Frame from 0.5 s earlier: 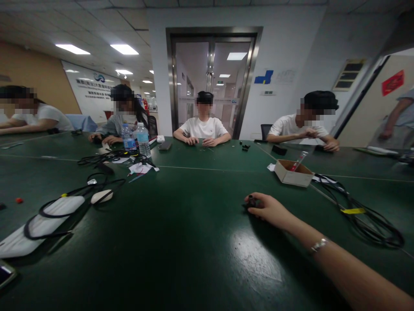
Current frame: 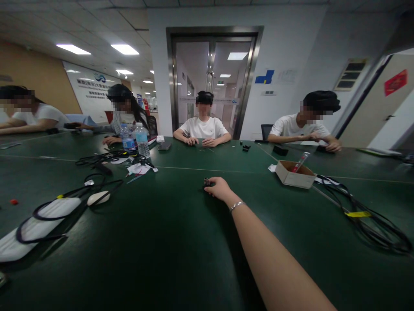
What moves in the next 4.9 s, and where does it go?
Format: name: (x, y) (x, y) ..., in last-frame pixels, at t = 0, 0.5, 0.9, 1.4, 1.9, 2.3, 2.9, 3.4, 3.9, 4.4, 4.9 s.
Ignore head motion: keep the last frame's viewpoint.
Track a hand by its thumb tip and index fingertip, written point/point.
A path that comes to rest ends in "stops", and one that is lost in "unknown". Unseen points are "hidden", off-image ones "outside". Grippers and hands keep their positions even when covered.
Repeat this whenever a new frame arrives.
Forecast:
right hand: (205, 190)/(204, 185) (205, 185)/(205, 180) (207, 187)/(206, 183) (213, 182)/(211, 176) stops

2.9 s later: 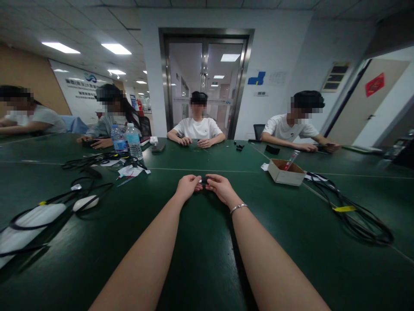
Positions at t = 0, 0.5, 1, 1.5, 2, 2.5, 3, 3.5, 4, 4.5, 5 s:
left hand: (201, 176)/(201, 181) (200, 175)/(200, 182) (204, 179)/(203, 178) (203, 178)/(202, 184) (203, 176)/(201, 185) (202, 174)/(198, 189) (198, 172)/(198, 188) (204, 179)/(202, 185) (203, 178)/(203, 180) stops

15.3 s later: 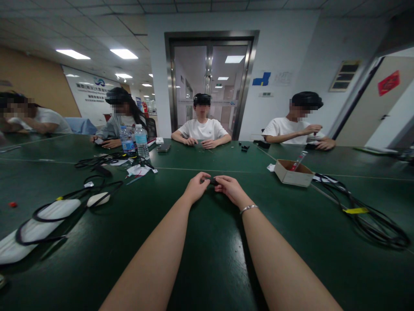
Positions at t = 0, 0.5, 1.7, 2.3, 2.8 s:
right hand: (214, 179)/(215, 179) (214, 179)/(215, 178) (215, 182)/(215, 177) (210, 186)/(211, 179) (205, 191)/(207, 180)

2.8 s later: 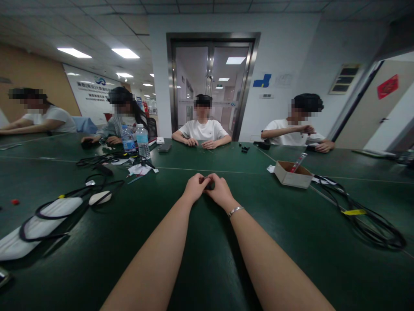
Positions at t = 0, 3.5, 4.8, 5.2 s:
right hand: (206, 191)/(207, 181) (272, 184)/(266, 176) (215, 183)/(216, 177) (214, 183)/(215, 178)

